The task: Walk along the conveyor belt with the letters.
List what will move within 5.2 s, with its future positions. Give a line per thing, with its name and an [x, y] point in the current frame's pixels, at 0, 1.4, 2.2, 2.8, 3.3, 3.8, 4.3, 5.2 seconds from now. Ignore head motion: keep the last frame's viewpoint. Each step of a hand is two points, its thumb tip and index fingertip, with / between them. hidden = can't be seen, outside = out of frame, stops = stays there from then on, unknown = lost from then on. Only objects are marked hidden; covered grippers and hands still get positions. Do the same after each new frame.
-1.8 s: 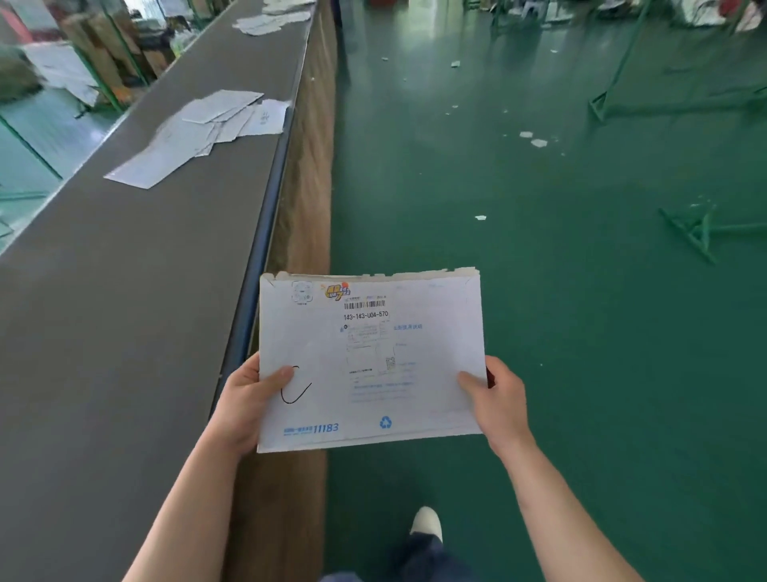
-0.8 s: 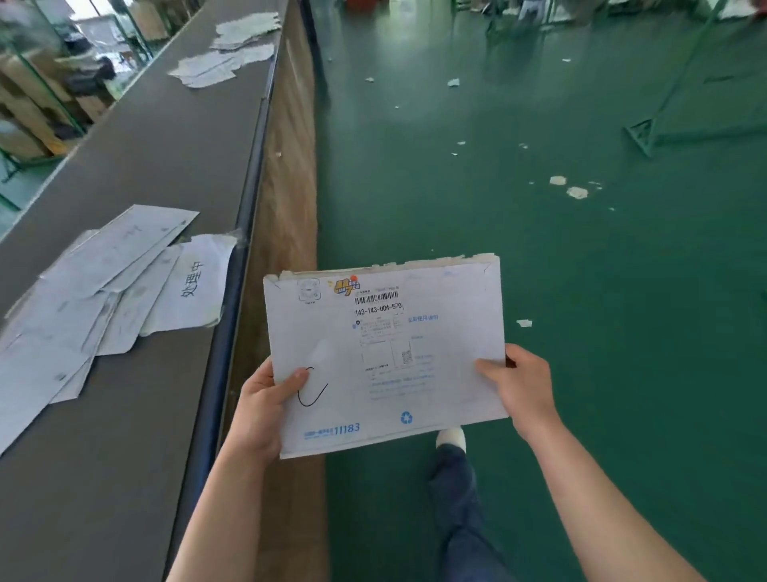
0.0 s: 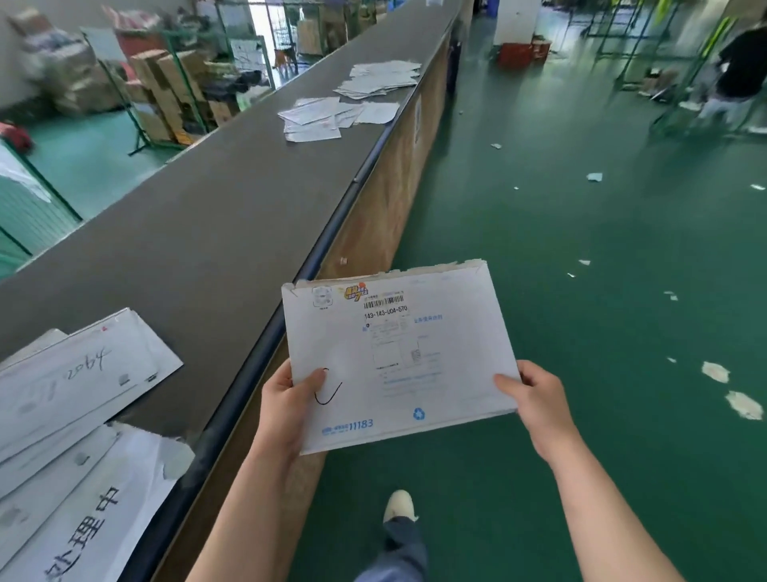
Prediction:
white envelope with blue print, marked C: [399, 354] [416, 87] [354, 84] [344, 111] [354, 178] [245, 227] [12, 307] outside
white envelope with blue print, marked A: hidden hidden [351, 103] [344, 133] [396, 192] [336, 249] [266, 329] outside
left hand: [323, 376]/[325, 363] [380, 119]/[380, 122] [350, 110]/[339, 114] [359, 140]/[355, 146] [426, 202]/[420, 205] [375, 264]/[371, 269] [311, 355]/[306, 359] outside
right hand: [493, 380]/[493, 379] [450, 98]/[445, 92] [374, 96]/[370, 93] [342, 125]/[338, 123] [344, 166]/[341, 164] [274, 226]/[270, 222] [102, 286]/[97, 293] outside

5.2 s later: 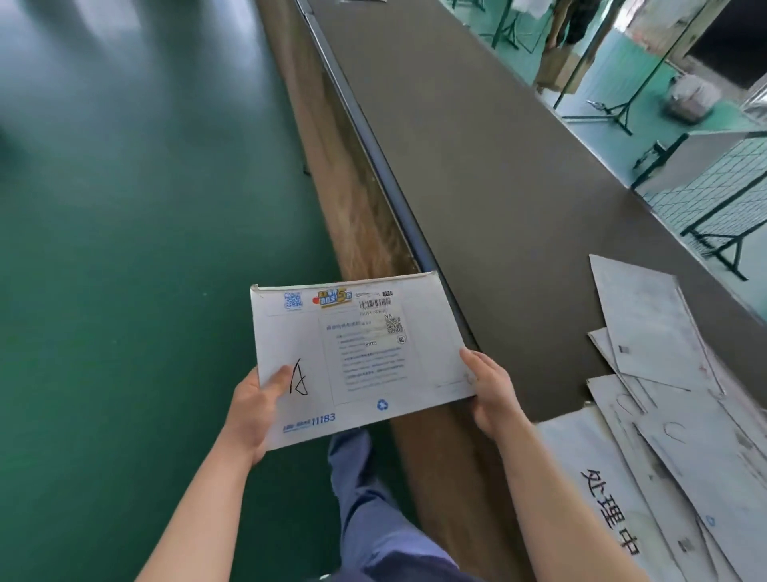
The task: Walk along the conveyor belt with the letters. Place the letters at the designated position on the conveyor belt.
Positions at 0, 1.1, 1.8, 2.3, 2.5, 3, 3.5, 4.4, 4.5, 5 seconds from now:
white envelope with blue print, marked A: [360, 355] [183, 33] outside outside outside outside outside outside outside outside
left hand: [287, 368]/[296, 363] [100, 19]/[108, 22] outside outside outside outside outside outside outside outside
right hand: [458, 352]/[448, 357] [221, 11]/[221, 14] outside outside outside outside outside outside outside outside

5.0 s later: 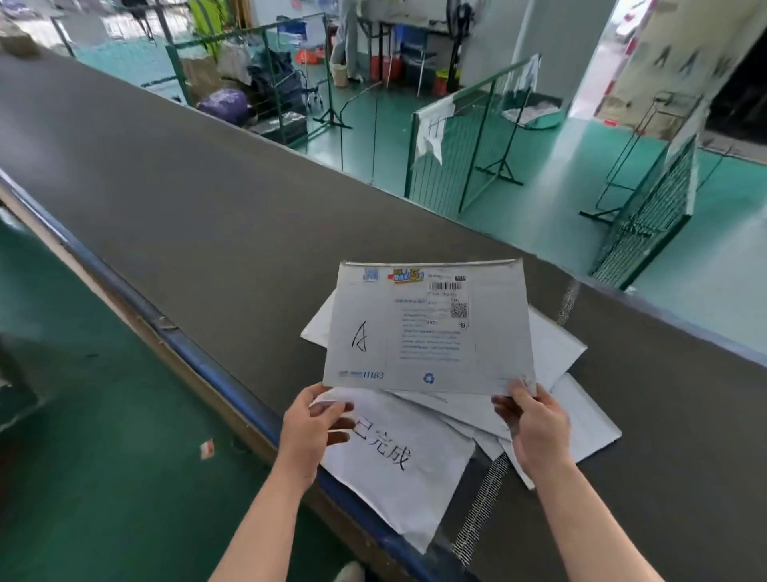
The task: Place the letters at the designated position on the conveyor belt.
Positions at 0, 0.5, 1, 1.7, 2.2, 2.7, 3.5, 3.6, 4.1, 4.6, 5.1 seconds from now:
white envelope with blue print, marked A: [429, 328] [438, 298] hidden hidden hidden hidden hidden hidden hidden hidden hidden
left hand: [338, 405]/[336, 390] [431, 394]/[435, 386] outside unknown
right hand: [509, 386]/[508, 384] [564, 399]/[560, 410] outside unknown

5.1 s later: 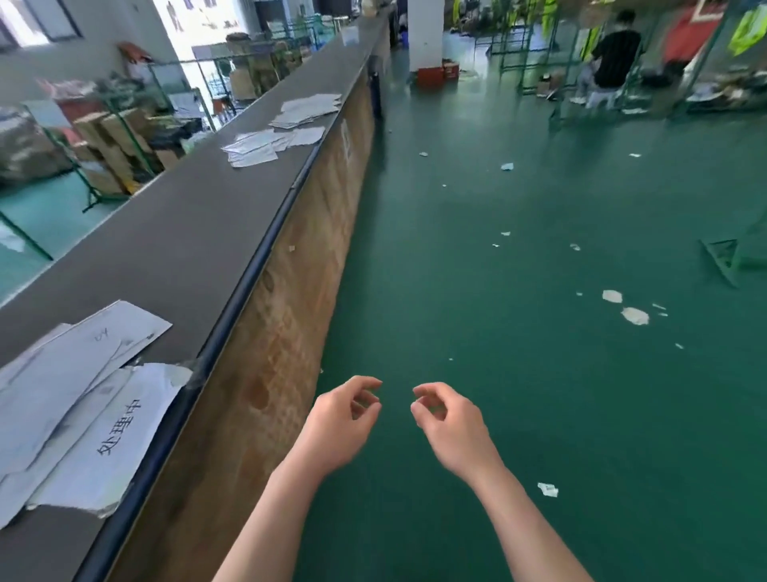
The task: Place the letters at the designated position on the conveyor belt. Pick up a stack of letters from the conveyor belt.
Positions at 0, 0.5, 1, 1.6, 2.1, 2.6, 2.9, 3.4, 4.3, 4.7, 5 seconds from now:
left hand: [376, 407]/[382, 389] [327, 228]/[328, 222] [351, 170]/[352, 168] [347, 121]/[348, 118] [356, 107]/[357, 107] [350, 88]/[350, 87] [339, 88]/[337, 88] [329, 96]/[322, 99] [330, 105]/[324, 111] [326, 105]/[321, 113] [325, 101]/[322, 103]
right hand: [414, 407]/[411, 397] [351, 237]/[350, 236] [371, 178]/[369, 176] [368, 122]/[366, 121] [373, 106]/[372, 104] [366, 88]/[365, 88] [354, 90]/[353, 89] [336, 88]/[335, 87] [330, 102]/[326, 105] [336, 104]/[335, 104] [336, 101]/[333, 102]

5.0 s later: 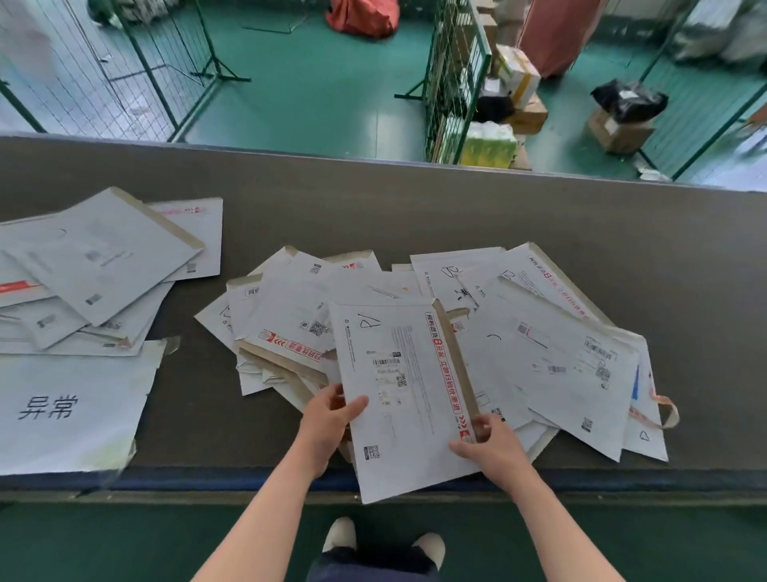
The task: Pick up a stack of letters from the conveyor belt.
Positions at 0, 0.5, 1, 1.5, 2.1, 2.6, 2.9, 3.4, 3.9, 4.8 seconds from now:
white envelope with red print, marked A: [404, 396] [410, 351] [430, 387] [472, 423] [479, 462] [473, 481] [470, 500] [474, 501] [489, 503] [534, 551]
white envelope with barcodes, marked C: [549, 362] [549, 362] [549, 362] [549, 362] [549, 362] [570, 384] [575, 385] [572, 365] [624, 331] [482, 439]
left hand: [362, 401]/[360, 390] [379, 389]/[383, 368] [414, 404]/[410, 391] [455, 449]/[442, 428] [466, 498]/[448, 476] [453, 527]/[436, 497] [448, 547]/[439, 522] [450, 549]/[433, 518] [477, 559]/[451, 526] [529, 577]/[502, 545]
right hand: [448, 444]/[469, 422] [492, 407]/[476, 411] [501, 427]/[509, 396] [615, 395]/[633, 377] [612, 449]/[641, 427] [618, 475]/[619, 489] [617, 475]/[614, 493] [632, 442]/[627, 442] [694, 436]/[689, 425] [618, 493]/[611, 471]

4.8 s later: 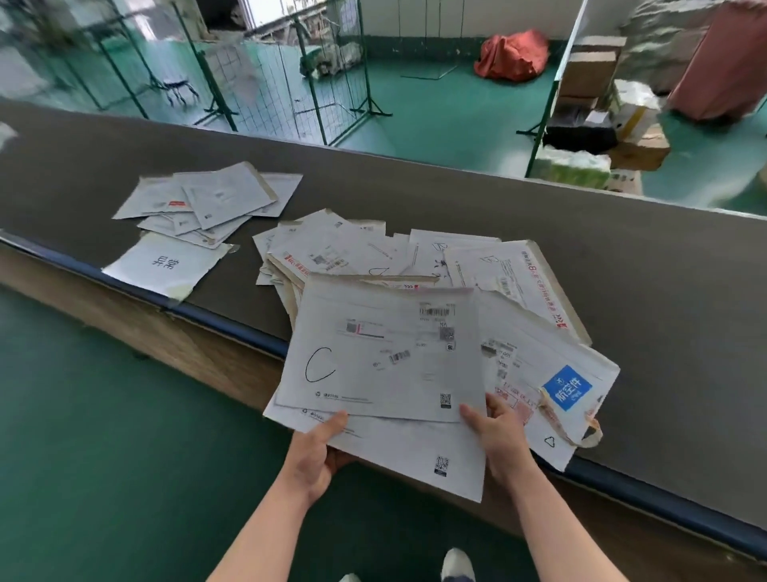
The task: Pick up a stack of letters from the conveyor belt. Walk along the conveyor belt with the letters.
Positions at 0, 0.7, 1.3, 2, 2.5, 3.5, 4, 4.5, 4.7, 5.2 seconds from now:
white envelope with red print, marked A: [383, 434] [219, 451] [25, 424] outside outside outside outside outside outside outside
white envelope with barcodes, marked C: [386, 350] [183, 382] outside outside outside outside outside outside outside outside
left hand: [347, 416]/[345, 398] [107, 498]/[98, 488] outside outside outside outside outside outside outside outside
right hand: [460, 408]/[463, 393] [277, 374]/[270, 368] [86, 347]/[81, 342] outside outside outside outside outside outside outside

